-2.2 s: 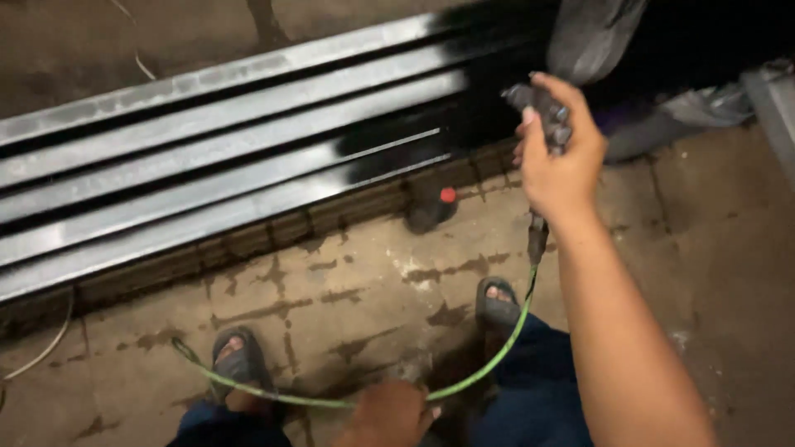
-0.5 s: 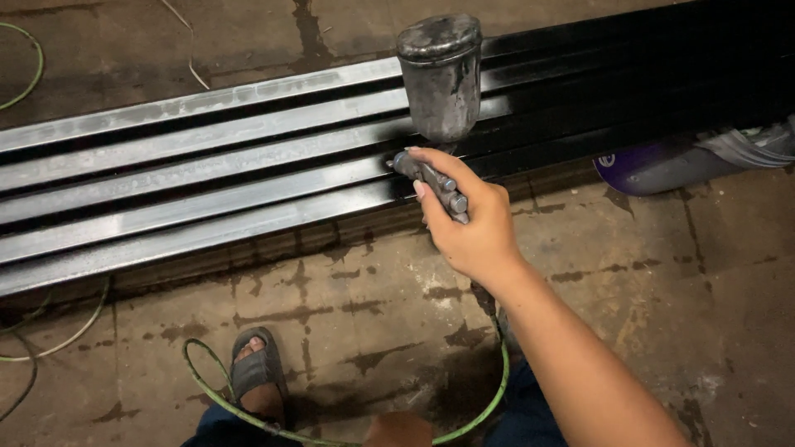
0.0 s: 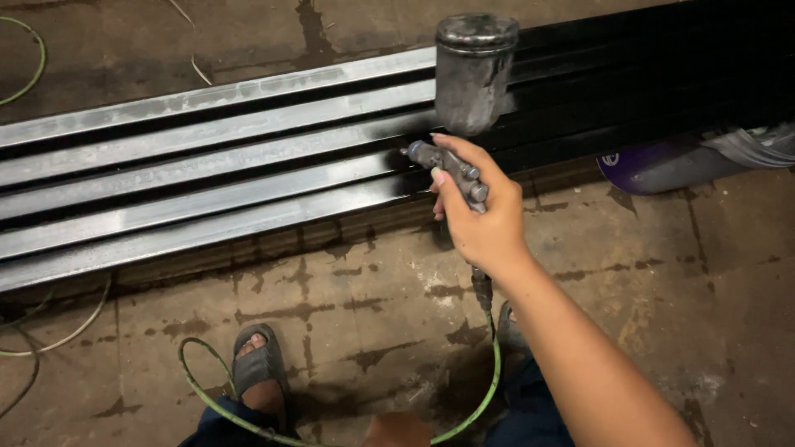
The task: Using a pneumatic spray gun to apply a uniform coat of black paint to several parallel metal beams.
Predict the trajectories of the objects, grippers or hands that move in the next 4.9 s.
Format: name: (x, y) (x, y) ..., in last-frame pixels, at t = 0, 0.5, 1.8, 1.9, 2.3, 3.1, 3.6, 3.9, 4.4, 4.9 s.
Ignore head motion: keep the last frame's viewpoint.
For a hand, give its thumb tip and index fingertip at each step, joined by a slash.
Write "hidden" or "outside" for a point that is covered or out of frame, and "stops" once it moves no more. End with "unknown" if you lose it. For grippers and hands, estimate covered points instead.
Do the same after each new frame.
grey spray gun with paint cup: (457, 168) (492, 153) (598, 126) (588, 126) (561, 134) (490, 148) (454, 153) (436, 160) (442, 155) (471, 149)
green air hose: hidden (432, 434) (448, 407) (449, 411) (446, 415) (440, 427) (436, 432) stops
right hand: (440, 170)/(436, 138) (475, 157)/(475, 128) (585, 122)/(593, 93) (576, 124)/(582, 94) (542, 132)/(546, 100) (471, 152)/(471, 118) (437, 161)/(433, 126) (419, 168)/(413, 134) (424, 161)/(422, 129) (450, 153)/(451, 119)

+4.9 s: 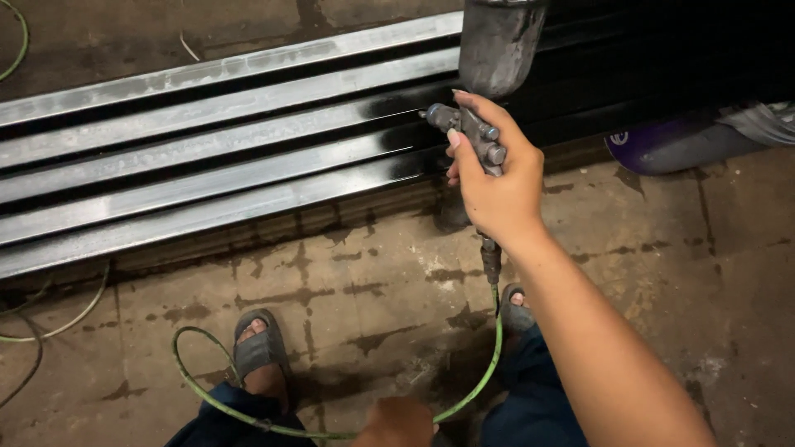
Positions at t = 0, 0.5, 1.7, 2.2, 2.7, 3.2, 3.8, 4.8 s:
grey spray gun with paint cup: (478, 129) (517, 120) (607, 103) (591, 105) (562, 118) (597, 104) (594, 101) (495, 119)
green air hose: (439, 418) (441, 414) (450, 396) (451, 402) (451, 408) (449, 403) (457, 406) (446, 415)
left hand: (436, 437)/outside (442, 433)/outside (458, 426)/(438, 413) (458, 429)/(438, 420) (459, 434)/(435, 427) (457, 431)/(433, 427) (467, 425)/(441, 422) (458, 432)/(427, 430)
right hand: (455, 134)/(456, 97) (496, 125)/(499, 87) (592, 102)/(603, 66) (573, 107)/(579, 72) (535, 119)/(538, 81) (579, 103)/(583, 67) (574, 101)/(579, 67) (475, 123)/(473, 86)

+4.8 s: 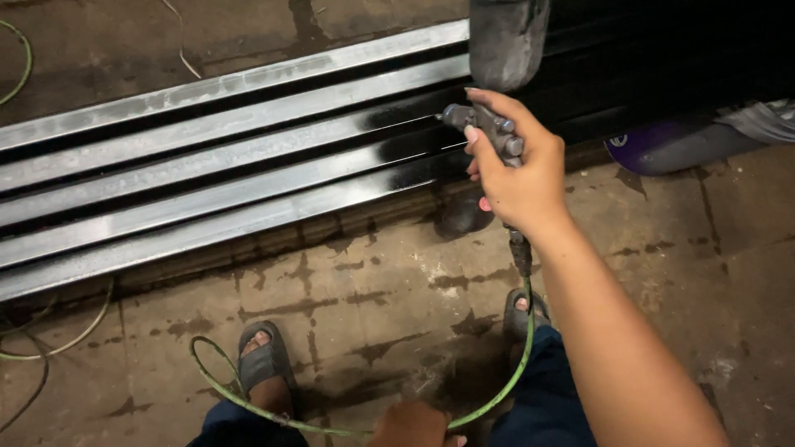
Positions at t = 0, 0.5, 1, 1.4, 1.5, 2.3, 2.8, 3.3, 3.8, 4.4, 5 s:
grey spray gun with paint cup: (492, 127) (443, 142) (445, 136) (475, 126) (485, 124) (563, 105) (583, 110) (479, 130) (672, 125) outside (635, 31)
green air hose: (453, 423) (448, 427) (446, 430) (447, 427) (447, 427) (450, 416) (458, 417) (434, 427) (414, 390) (380, 344) (362, 299)
left hand: (466, 441)/(434, 440) outside outside outside outside (461, 439)/(432, 435) (468, 437)/(443, 428) (447, 441)/(435, 441) (422, 398)/(374, 397) (370, 353)/(362, 347) (354, 306)/(360, 285)
right hand: (472, 132)/(469, 95) (424, 150)/(417, 115) (427, 140)/(419, 104) (458, 129)/(456, 91) (463, 128)/(464, 93) (546, 103)/(552, 70) (563, 111)/(569, 76) (459, 146)/(457, 98) (657, 143)/(634, 87) (740, 140)/(768, 73) (619, 31)/outside

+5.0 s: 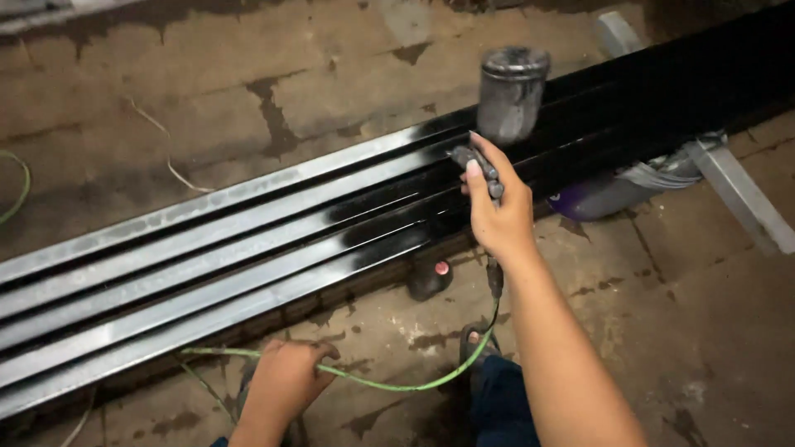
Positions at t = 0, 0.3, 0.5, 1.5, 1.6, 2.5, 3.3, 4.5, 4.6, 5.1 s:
grey spray gun with paint cup: (486, 163) (455, 183) (460, 186) (404, 206) (396, 209) (370, 222) (425, 201) (471, 183) (468, 183) (448, 192)
green air hose: (335, 371) (337, 378) (337, 381) (330, 398) (330, 399) (325, 406) (335, 400) stops
left hand: (328, 378)/(333, 358) (338, 387)/(337, 382) (338, 391)/(337, 384) (328, 405)/(332, 388) (327, 406)/(332, 387) (326, 414)/(327, 387) (330, 404)/(337, 379) (338, 402)/(340, 378) stops
right hand: (474, 165)/(471, 137) (445, 188)/(440, 165) (449, 190)/(445, 167) (394, 213)/(383, 190) (386, 218)/(376, 195) (360, 230)/(350, 208) (413, 207)/(406, 184) (461, 188)/(459, 165) (457, 188)/(454, 165) (435, 196)/(431, 171)

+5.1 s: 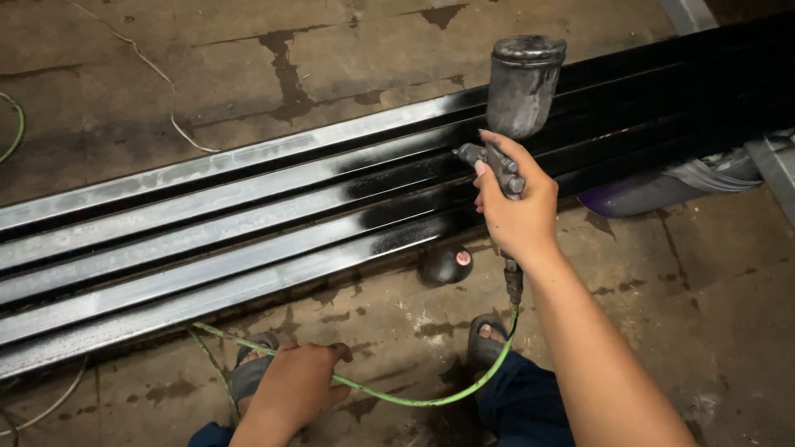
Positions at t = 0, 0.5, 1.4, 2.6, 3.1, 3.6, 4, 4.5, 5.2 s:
grey spray gun with paint cup: (498, 161) (463, 171) (415, 189) (483, 169) (539, 145) (536, 145) (510, 149) (486, 155) (452, 164)
left hand: (346, 391)/(347, 359) (342, 393)/(346, 362) (337, 402)/(341, 367) (337, 394)/(350, 362) (348, 390)/(350, 362) (367, 391)/(360, 380) (363, 394)/(358, 367) (361, 400)/(354, 369) (352, 404)/(352, 367)
right hand: (482, 165)/(480, 134) (447, 176)/(444, 147) (403, 197)/(392, 167) (469, 173)/(465, 142) (525, 151)/(531, 119) (523, 147)/(521, 118) (496, 152)/(495, 122) (472, 159)/(467, 129) (438, 169)/(431, 139)

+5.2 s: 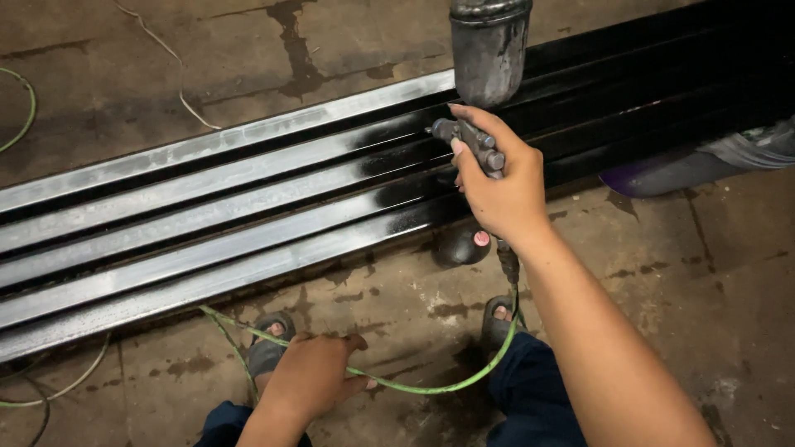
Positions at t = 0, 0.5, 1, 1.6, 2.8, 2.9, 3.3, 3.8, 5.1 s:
grey spray gun with paint cup: (473, 138) (434, 145) (413, 156) (494, 125) (531, 128) (508, 129) (435, 152) (434, 132) (532, 91)
green air hose: (356, 371) (350, 378) (350, 384) (355, 376) (362, 374) (360, 375) (354, 385) (368, 393) (392, 364)
left hand: (366, 384)/(366, 347) (358, 388)/(356, 353) (357, 392)/(354, 353) (363, 384)/(359, 348) (380, 385)/(369, 385) (378, 386)/(367, 383) (364, 393)/(357, 370) (368, 396)/(352, 365) (411, 377)/(405, 356)
right hand: (458, 144)/(451, 111) (421, 153)/(413, 122) (399, 165)/(387, 132) (480, 131)/(481, 97) (510, 128)/(510, 95) (490, 134)/(488, 101) (420, 158)/(411, 127) (418, 137)/(409, 111) (516, 92)/(512, 58)

